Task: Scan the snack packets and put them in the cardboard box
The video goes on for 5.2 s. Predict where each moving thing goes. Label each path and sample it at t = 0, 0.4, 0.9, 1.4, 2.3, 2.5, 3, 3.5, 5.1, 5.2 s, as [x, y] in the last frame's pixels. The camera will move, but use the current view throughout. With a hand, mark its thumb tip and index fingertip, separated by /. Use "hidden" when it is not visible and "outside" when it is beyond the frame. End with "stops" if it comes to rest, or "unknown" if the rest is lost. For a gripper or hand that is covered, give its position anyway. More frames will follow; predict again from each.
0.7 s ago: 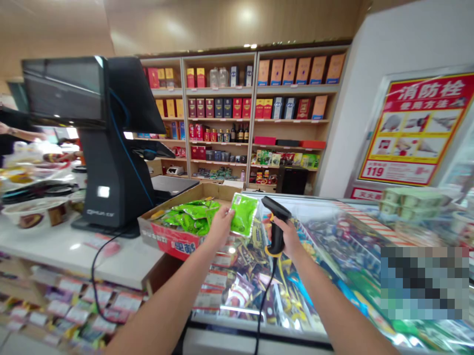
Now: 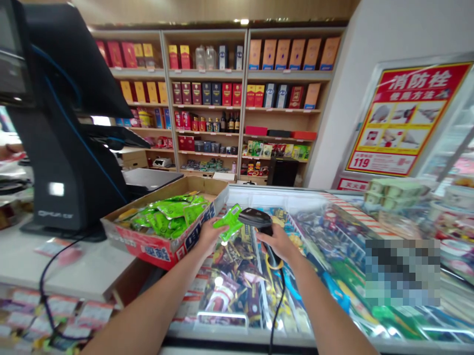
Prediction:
black corded barcode scanner: [263, 230] [262, 229] [297, 224] [306, 239] [260, 230] [267, 225] [262, 227] [263, 228] [260, 231] [259, 232]
green snack packet: [230, 224] [230, 222] [265, 226] [272, 225] [273, 228] stops
green snack packet: hidden hidden hidden hidden [197, 199] [229, 201] [230, 214] [230, 216] [274, 226] [274, 226]
left hand: [232, 228]/[225, 222] [231, 228]/[225, 222] [261, 228]/[253, 222] [263, 220]/[254, 205] [192, 193]/[192, 193] [209, 199]/[208, 201] [215, 211]/[217, 213] [216, 212]/[216, 215] [180, 210]/[170, 206] unknown
right hand: [255, 235]/[259, 237] [254, 235]/[259, 240] [287, 216]/[290, 225] [295, 230]/[299, 240] [251, 227]/[253, 232] [260, 222]/[259, 223] [253, 229]/[256, 233] [254, 228]/[258, 235] [250, 232]/[255, 237] [251, 232]/[256, 238]

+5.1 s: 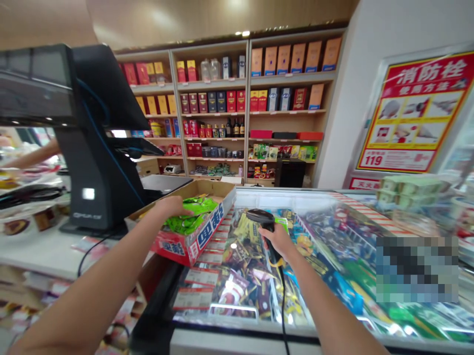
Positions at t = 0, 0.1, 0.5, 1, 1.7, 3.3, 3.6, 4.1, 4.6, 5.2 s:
black corded barcode scanner: [267, 229] [266, 229] [270, 225] [270, 227] [283, 221] [271, 224] [271, 224] [271, 226] [269, 229] [292, 215]
green snack packet: [194, 206] [200, 205] [235, 199] [237, 212] [252, 217] [251, 224] stops
green snack packet: hidden hidden hidden hidden hidden hidden [219, 186] [238, 216] [236, 215] [250, 221]
right hand: [258, 229]/[262, 234] [258, 229]/[263, 235] [263, 223]/[265, 229] [260, 228]/[264, 232] [276, 215]/[278, 223] [263, 223]/[268, 230] [262, 222]/[268, 229] [262, 226]/[266, 231] [260, 229]/[265, 236] [285, 211]/[287, 216]

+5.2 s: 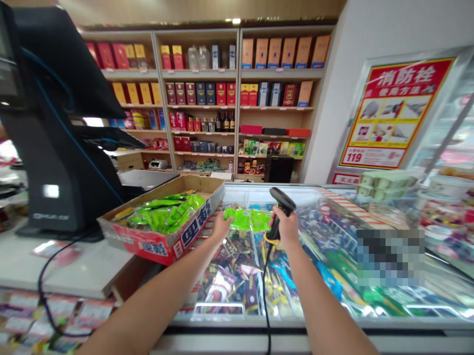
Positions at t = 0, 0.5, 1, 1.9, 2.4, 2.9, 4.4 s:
black corded barcode scanner: [279, 210] [275, 211] [269, 215] [256, 220] [256, 222] [286, 209] [256, 225]
green snack packet: hidden hidden [191, 203] [223, 208] [222, 209] [250, 216] [235, 223]
left hand: [232, 218]/[230, 215] [229, 216]/[229, 209] [193, 193]/[183, 196] [218, 210]/[212, 212] [218, 211]/[212, 212] [242, 215]/[238, 215] [175, 201]/[174, 200]

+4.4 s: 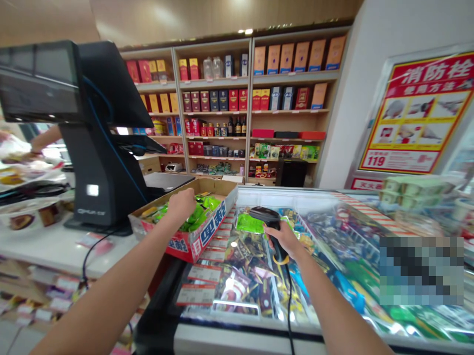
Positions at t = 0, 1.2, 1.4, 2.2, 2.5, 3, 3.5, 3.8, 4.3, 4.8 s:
black corded barcode scanner: [271, 228] [275, 225] [271, 226] [282, 221] [282, 219] [281, 218] [278, 221] [277, 221] [277, 226] [268, 231]
green snack packet: [199, 205] [241, 212] [238, 212] [251, 224] [258, 227] [256, 219] [256, 219] [256, 219] [256, 219] hidden
green snack packet: hidden hidden hidden hidden hidden hidden [212, 202] [211, 195] [242, 233] [239, 234]
left hand: [194, 201]/[193, 200] [225, 213]/[225, 216] [223, 213]/[222, 215] [235, 221]/[235, 219] [250, 236]/[250, 223] [250, 220]/[248, 211] [204, 215]/[202, 214] [205, 187]/[204, 189] [237, 218]/[237, 224] [235, 219]/[237, 224]
right hand: [263, 228]/[266, 230] [265, 224]/[268, 229] [262, 227]/[265, 231] [274, 217]/[277, 224] [273, 216]/[277, 224] [273, 215]/[275, 224] [269, 217]/[273, 225] [268, 218]/[272, 225] [269, 229]/[271, 231] [264, 240]/[271, 245]

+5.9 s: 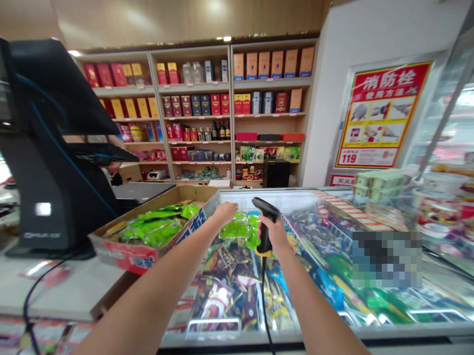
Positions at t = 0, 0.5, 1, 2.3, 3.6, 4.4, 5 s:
black corded barcode scanner: [267, 220] [263, 222] [262, 222] [257, 227] [268, 218] [261, 223] [250, 232]
green snack packet: hidden [191, 212] [204, 185] [218, 214] [231, 227] hidden hidden
green snack packet: hidden hidden hidden hidden [172, 223] [224, 226] [227, 226]
left hand: [234, 211]/[236, 213] [203, 203]/[193, 210] [195, 187]/[196, 186] [215, 222]/[214, 221] [171, 232]/[164, 230] [226, 230]/[220, 226] [229, 235]/[225, 229]
right hand: [258, 215]/[261, 223] [256, 218]/[259, 226] [254, 219]/[257, 228] [248, 229]/[253, 234] [260, 216]/[264, 220] [252, 224]/[255, 228] [244, 239]/[249, 242]

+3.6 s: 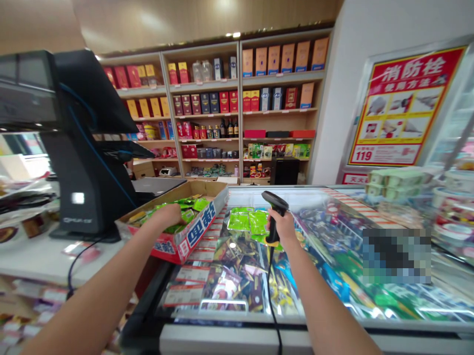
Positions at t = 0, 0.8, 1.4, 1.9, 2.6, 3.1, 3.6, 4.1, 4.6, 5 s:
black corded barcode scanner: [275, 212] [268, 216] [257, 224] [270, 214] [285, 210] [281, 211] [280, 211] [278, 211] [258, 221] [258, 222]
green snack packet: [185, 213] [233, 218] [236, 218] [237, 220] [253, 221] [253, 221] [253, 221] [253, 221] hidden hidden
green snack packet: hidden hidden hidden hidden hidden hidden [177, 213] [229, 204] [234, 218] [235, 219]
left hand: [185, 222]/[178, 220] [234, 223]/[228, 219] [237, 227]/[233, 221] [236, 225]/[233, 222] [244, 218]/[241, 215] unknown
right hand: [267, 209]/[271, 214] [259, 216]/[262, 221] [251, 230]/[256, 233] [262, 213]/[265, 218] [278, 206]/[282, 211] [274, 206]/[278, 213] [273, 207]/[275, 212] [271, 208]/[274, 213] [252, 231]/[256, 231] [253, 230]/[257, 235]

